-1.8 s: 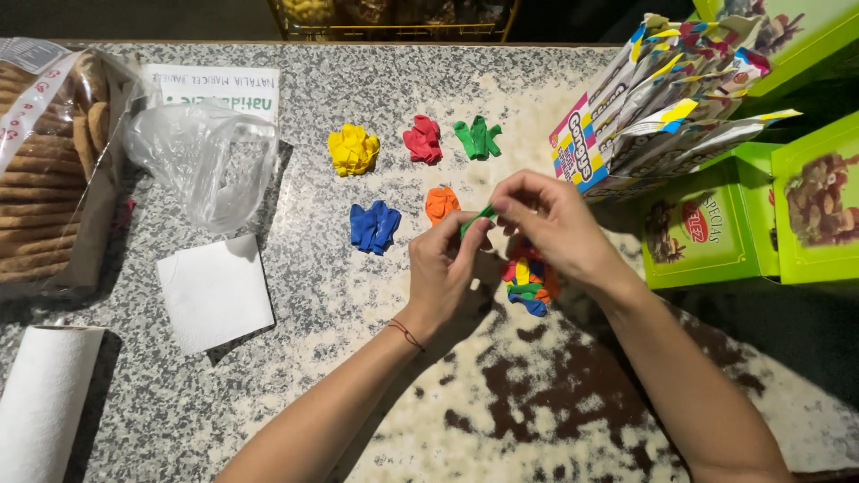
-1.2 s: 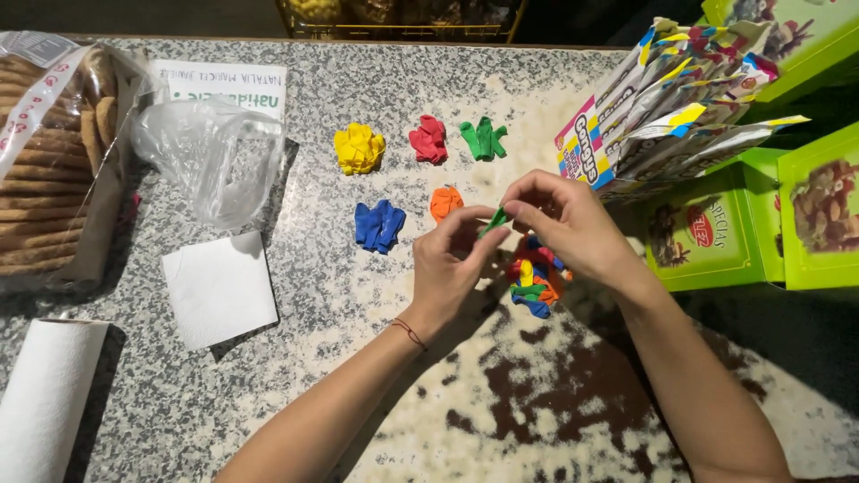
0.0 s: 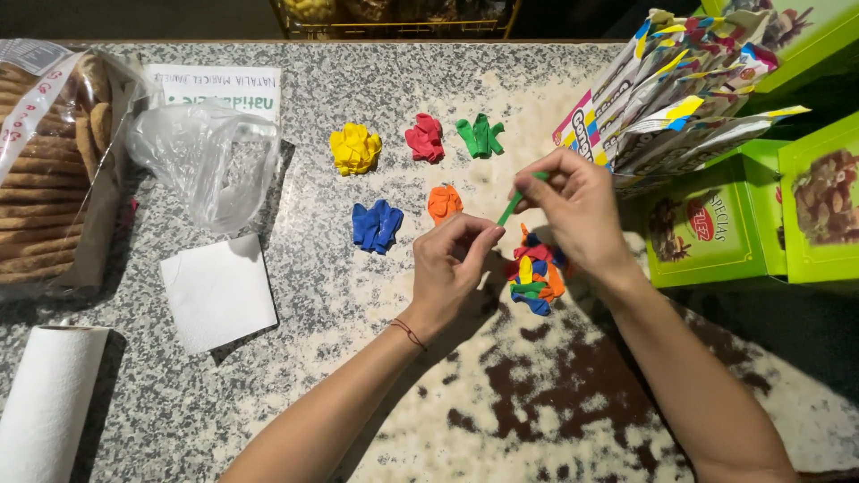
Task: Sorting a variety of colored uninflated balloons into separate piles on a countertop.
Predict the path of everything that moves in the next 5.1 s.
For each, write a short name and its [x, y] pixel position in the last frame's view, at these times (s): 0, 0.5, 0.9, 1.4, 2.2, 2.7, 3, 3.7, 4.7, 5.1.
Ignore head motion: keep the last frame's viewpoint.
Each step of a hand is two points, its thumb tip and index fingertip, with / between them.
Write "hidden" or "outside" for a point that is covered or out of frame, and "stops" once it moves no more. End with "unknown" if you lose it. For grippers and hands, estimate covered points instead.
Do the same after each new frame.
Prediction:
green balloon: [515, 201] [497, 205] [493, 166] [473, 132] hidden hidden hidden hidden hidden hidden
red balloon: [536, 252] [536, 252] [536, 252] [536, 252] [531, 251] [529, 234] [498, 243] [489, 211] [500, 199] [502, 202]
left hand: [501, 229]/[498, 236] [490, 218]/[489, 220] [477, 213]/[468, 202] [472, 213]/[473, 208] [463, 208]/[479, 215] [487, 219]/[489, 216] [528, 252]/[517, 218] [492, 220]/[494, 216] [493, 218]/[500, 214] [494, 223]/[497, 226]
right hand: [515, 180]/[519, 177] [505, 200]/[503, 191] [495, 156]/[491, 145] [462, 118]/[461, 119] [539, 264]/[546, 247] [539, 249]/[539, 249] [520, 240]/[511, 238] [487, 223]/[484, 199] [478, 220]/[481, 189] [497, 198]/[504, 193]

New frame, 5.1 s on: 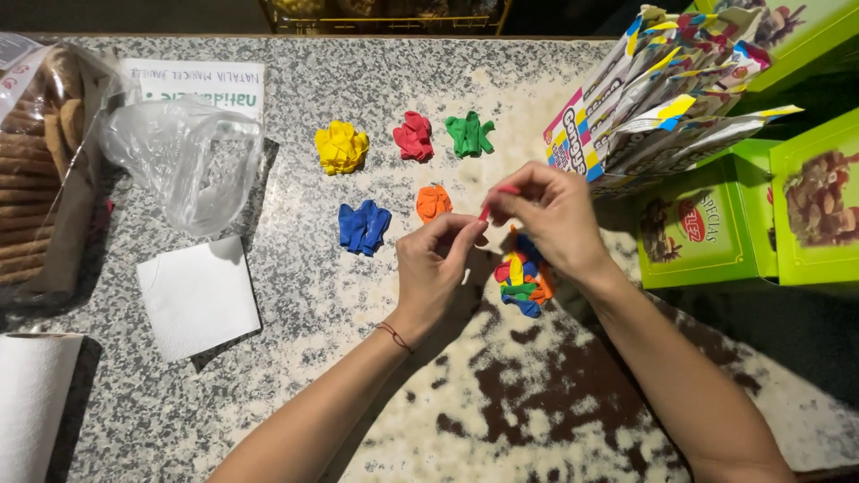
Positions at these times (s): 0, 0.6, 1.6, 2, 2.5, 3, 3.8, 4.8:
red balloon: [491, 203] [480, 196] [476, 211] [475, 206] [447, 162] [413, 150] [414, 126] hidden
left hand: [484, 224]/[486, 227] [477, 217]/[479, 221] [475, 221]/[480, 218] [468, 216]/[474, 213] [457, 212]/[451, 209] [448, 212]/[459, 247] [446, 213]/[468, 254] [467, 213]/[474, 223]
right hand: [486, 198]/[493, 193] [493, 183]/[505, 169] [470, 198]/[459, 175] [482, 193]/[484, 159] [445, 151]/[450, 120] [425, 146]/[416, 128] [426, 119]/[416, 94] [515, 231]/[513, 230]

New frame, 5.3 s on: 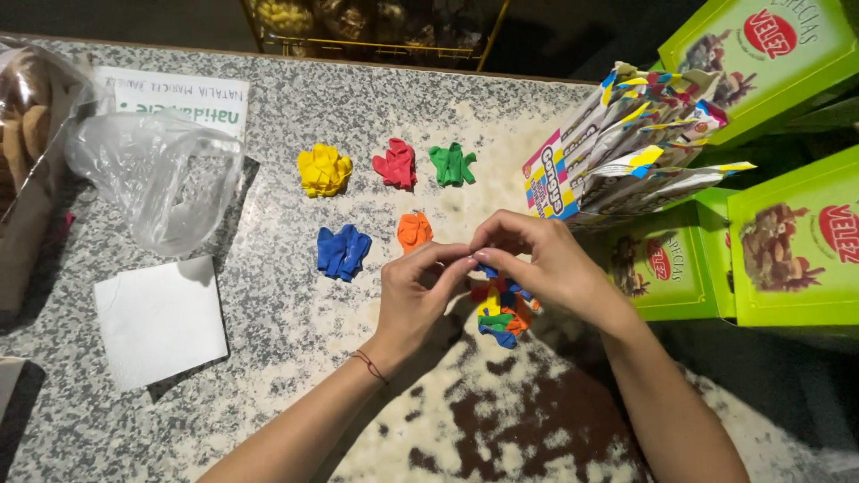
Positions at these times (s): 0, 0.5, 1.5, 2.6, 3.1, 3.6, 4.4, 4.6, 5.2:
blue balloon: [487, 270] [482, 257] [460, 248] [455, 243] [451, 246] [453, 256] [449, 252] [448, 254] [471, 252]
left hand: [480, 265]/[479, 254] [477, 262]/[475, 254] [458, 252]/[455, 242] [447, 244]/[450, 248] [436, 240]/[440, 247] [486, 265]/[471, 235] [462, 253]/[462, 250] [464, 252]/[463, 251] [480, 265]/[471, 275]
right hand: [479, 254]/[470, 243] [485, 255]/[471, 243] [469, 255]/[457, 249] [464, 242]/[453, 245] [466, 253]/[454, 251] [468, 256]/[454, 251] [483, 232]/[475, 227] [476, 245]/[465, 240] [479, 236]/[472, 234]

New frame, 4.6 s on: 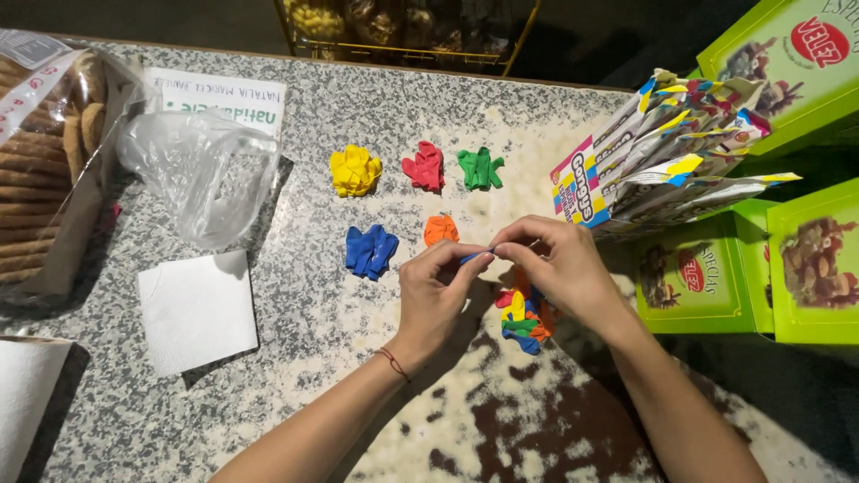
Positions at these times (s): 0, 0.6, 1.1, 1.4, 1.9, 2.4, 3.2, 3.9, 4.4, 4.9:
blue balloon: [474, 256] [497, 255] [499, 258] [500, 260] [503, 264] [420, 226] [370, 246] hidden hidden hidden
orange balloon: hidden hidden hidden hidden hidden [516, 285] [516, 285] [524, 285] [494, 253] [494, 249]
left hand: [490, 255]/[489, 253] [506, 268]/[497, 278] [506, 263]/[495, 274] [485, 252]/[481, 266] [500, 258]/[484, 271] [527, 324]/[498, 339] [502, 280]/[484, 311] [486, 254]/[475, 298] [496, 259]/[500, 252] [499, 262]/[496, 261]
right hand: [501, 248]/[491, 243] [505, 240]/[498, 238] [492, 284]/[476, 255] [492, 264]/[483, 257] [488, 281]/[476, 250] [422, 235]/[413, 216] [453, 237]/[446, 211] [512, 266]/[522, 264] [499, 244]/[497, 243] [484, 274]/[481, 256]

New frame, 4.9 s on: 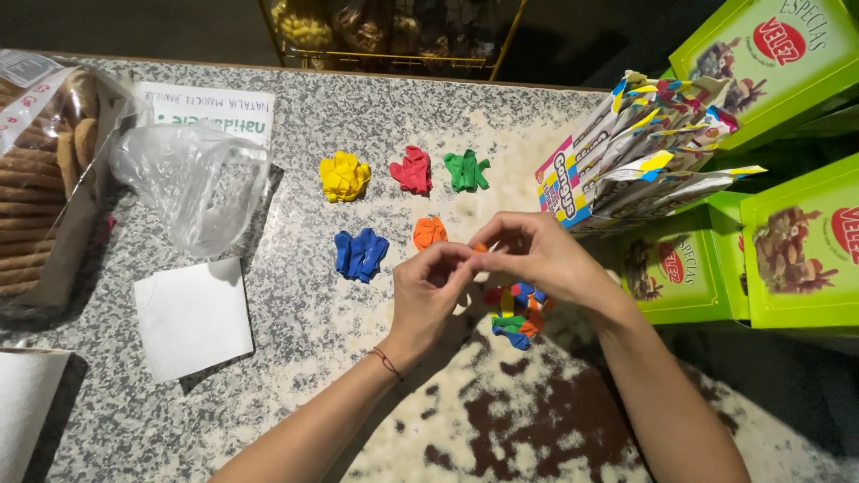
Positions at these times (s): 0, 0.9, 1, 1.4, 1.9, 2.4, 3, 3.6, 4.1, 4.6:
orange balloon: [479, 248] [482, 251] [486, 247] [485, 249] [478, 252] [480, 257] [482, 255] [474, 256] [501, 261] [483, 266]
left hand: [485, 261]/[482, 260] [482, 257]/[480, 254] [486, 259]/[483, 257] [483, 256]/[481, 256] [486, 260]/[487, 257] [479, 263]/[481, 258] [489, 265]/[488, 272] [468, 252]/[465, 268] [493, 264]/[484, 277] [483, 260]/[476, 276]
right hand: [471, 273]/[468, 256] [482, 244]/[481, 217] [493, 239]/[494, 215] [472, 277]/[470, 251] [483, 246]/[479, 234] [468, 276]/[456, 244] [482, 266]/[479, 260] [475, 268]/[470, 264] [485, 276]/[471, 251] [485, 275]/[478, 272]

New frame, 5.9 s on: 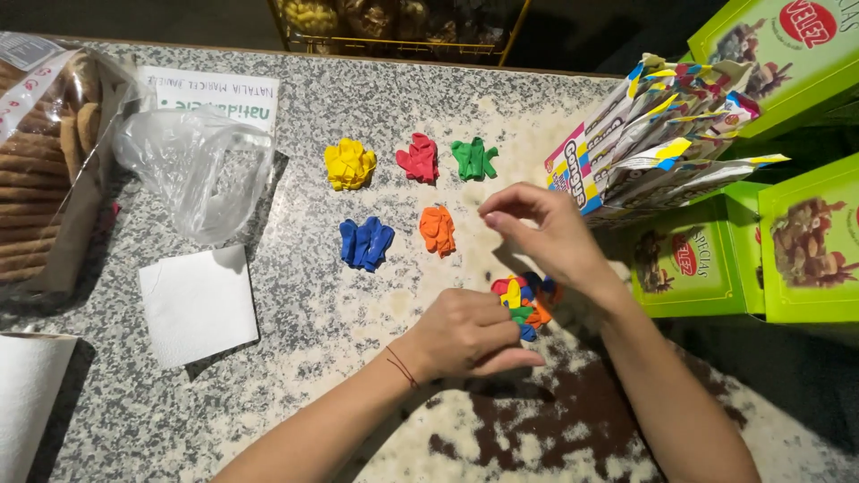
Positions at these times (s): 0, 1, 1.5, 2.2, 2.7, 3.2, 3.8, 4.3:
red balloon: [501, 287] [501, 287] [499, 290] [509, 266] [491, 243] [508, 228] [496, 242] [487, 247]
left hand: [543, 356]/[503, 348] [532, 341]/[493, 343] [469, 244]/[468, 295] [506, 271]/[509, 250] [486, 251]/[486, 249] [501, 267]/[500, 268] [481, 249]/[483, 248] [488, 253]/[488, 253]
right hand: [488, 222]/[479, 208] [479, 222]/[475, 209] [511, 294]/[519, 286] [511, 266]/[507, 264] [486, 258]/[483, 246] [510, 194]/[515, 191] [470, 259]/[465, 232] [487, 253]/[483, 243]

